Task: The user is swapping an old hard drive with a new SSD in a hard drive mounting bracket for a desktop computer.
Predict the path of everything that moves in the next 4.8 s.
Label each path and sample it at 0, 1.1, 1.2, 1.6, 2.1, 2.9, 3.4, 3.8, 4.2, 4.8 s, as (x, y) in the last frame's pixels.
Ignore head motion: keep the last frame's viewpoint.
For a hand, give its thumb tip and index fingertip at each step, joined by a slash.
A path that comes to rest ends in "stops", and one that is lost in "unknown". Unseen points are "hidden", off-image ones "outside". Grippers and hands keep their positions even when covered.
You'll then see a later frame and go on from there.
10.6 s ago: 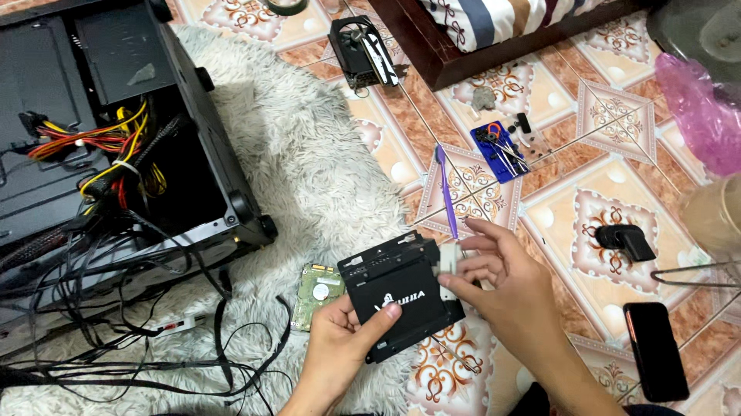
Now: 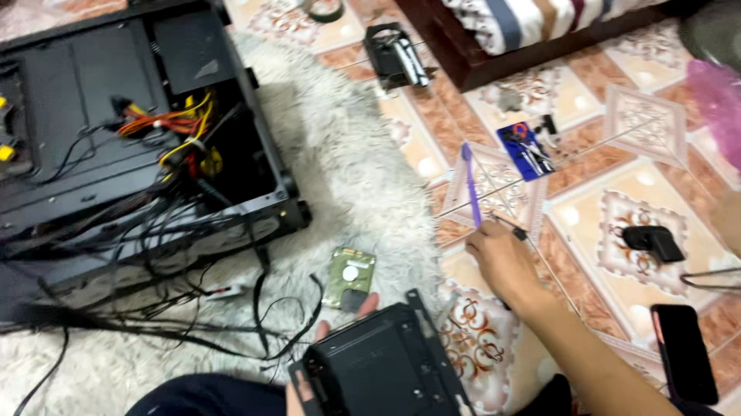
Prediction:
black metal drive mounting bracket: (380, 364) (421, 402) (420, 402) (419, 398) (417, 402) (421, 397) (329, 356) (388, 386) outside outside
small silver screwdriver: hidden hidden hidden hidden hidden hidden (459, 334) (519, 329) hidden hidden
left hand: (317, 330)/(378, 299) (357, 342)/(408, 319) (358, 342)/(412, 320) (357, 342)/(408, 321) (355, 345)/(407, 321) (348, 345)/(401, 322) (259, 342)/(294, 293) (316, 344)/(365, 304) (366, 363)/(419, 341) (366, 361)/(420, 336)
right hand: (468, 246)/(470, 248) (424, 362)/(421, 357) (418, 362)/(423, 358) (421, 368)/(432, 370) (426, 357)/(426, 339) (467, 289)/(465, 274) (477, 346)/(487, 351) (522, 341)/(512, 331) (461, 393)/(462, 379) (456, 387)/(457, 374)

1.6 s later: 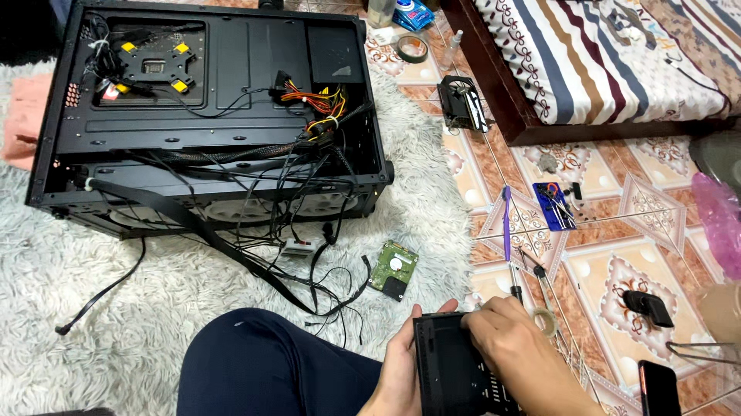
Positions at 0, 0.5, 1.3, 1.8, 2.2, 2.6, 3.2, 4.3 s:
black metal drive mounting bracket: (457, 364) (459, 363) (465, 358) (394, 308) (442, 341) (474, 379) (474, 377) (480, 381)
small silver screwdriver: hidden hidden hidden (477, 340) (556, 319) hidden hidden hidden
left hand: (415, 306)/(455, 303) (416, 306)/(458, 300) (412, 304)/(454, 299) (350, 278)/(374, 253) (396, 290)/(429, 277) (431, 316)/(472, 313) (431, 315)/(472, 311) (430, 316)/(485, 316)
right hand: (467, 336)/(476, 340) (472, 330)/(474, 316) (523, 278)/(521, 268) (489, 354)/(500, 359) (556, 329)/(548, 322) (515, 345)/(516, 337) (509, 343)/(511, 334) (516, 356)/(531, 357)

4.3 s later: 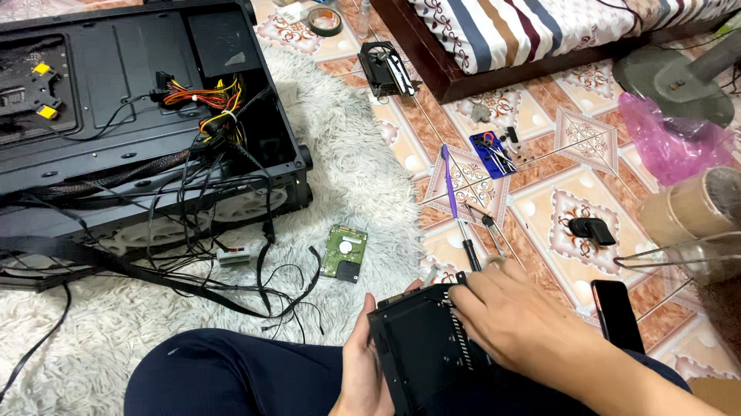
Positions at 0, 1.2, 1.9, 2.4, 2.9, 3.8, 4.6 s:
black metal drive mounting bracket: (426, 347) hidden hidden (341, 294) (348, 280) (353, 290) (365, 291)
black SSD with white logo: hidden hidden hidden hidden (350, 303) (365, 309) (369, 311)
small silver screwdriver: hidden hidden hidden (432, 316) (442, 300) hidden (463, 328)
small flat gray piece: hidden hidden hidden (422, 286) (422, 286) (437, 307) (398, 337)
right hand: (455, 315)/(470, 312) (449, 322)/(475, 333) (452, 307)/(467, 315) (453, 295)/(452, 295) (441, 319)/(446, 314) (436, 321)/(435, 305) (408, 312)/(411, 321)

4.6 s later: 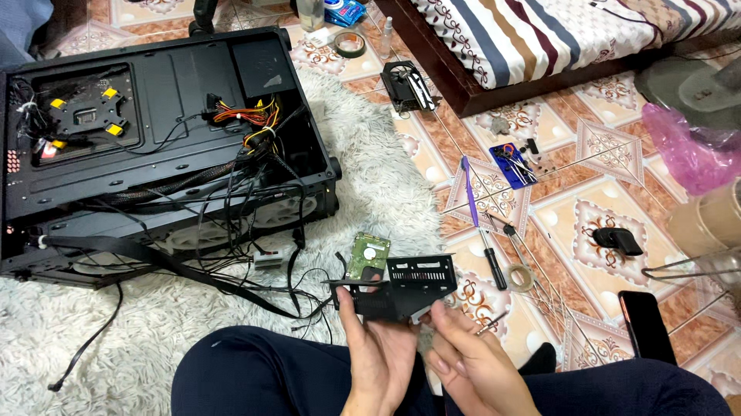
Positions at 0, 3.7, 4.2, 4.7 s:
black metal drive mounting bracket: (396, 289) (363, 301) stops
small silver screwdriver: (490, 325) (491, 346) hidden hidden
small flat gray piece: (425, 337) hidden (446, 291) hidden
left hand: (339, 290)/(376, 274) (385, 338)/(314, 314) unknown
right hand: (436, 311)/(439, 319) (459, 335)/(459, 336) (495, 234)/(490, 227) (482, 214)/(482, 210)

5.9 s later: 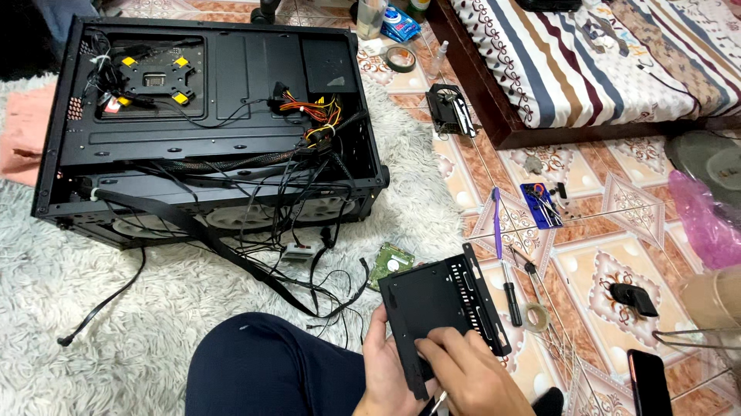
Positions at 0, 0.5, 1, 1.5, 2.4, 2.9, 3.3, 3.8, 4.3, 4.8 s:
black metal drive mounting bracket: (438, 314) (446, 320) (458, 343) (460, 342) (445, 341) (451, 339) (448, 342) (456, 350) (462, 354) (469, 359)
small silver screwdriver: (438, 403) (444, 401) (456, 405) (468, 408) (468, 370) (450, 371) (454, 379) (459, 387) (464, 394) (461, 410)
left hand: (388, 301)/(425, 317) (464, 333)/(463, 367) (418, 326)/(429, 332) (430, 324)/(449, 343) (423, 323)/(442, 349) (421, 324)/(431, 345) (400, 314)/(458, 322) (415, 323)/(461, 321) (425, 343)/(448, 308) (427, 343)/(456, 317)
right hand: (435, 363)/(420, 341) (432, 368)/(422, 350) (438, 381)/(434, 376) (441, 376)/(440, 373) (491, 385)/(477, 370) (478, 387)/(464, 382) (435, 377)/(470, 382) (449, 395)/(485, 398) (452, 406)/(486, 415) (452, 412)/outside

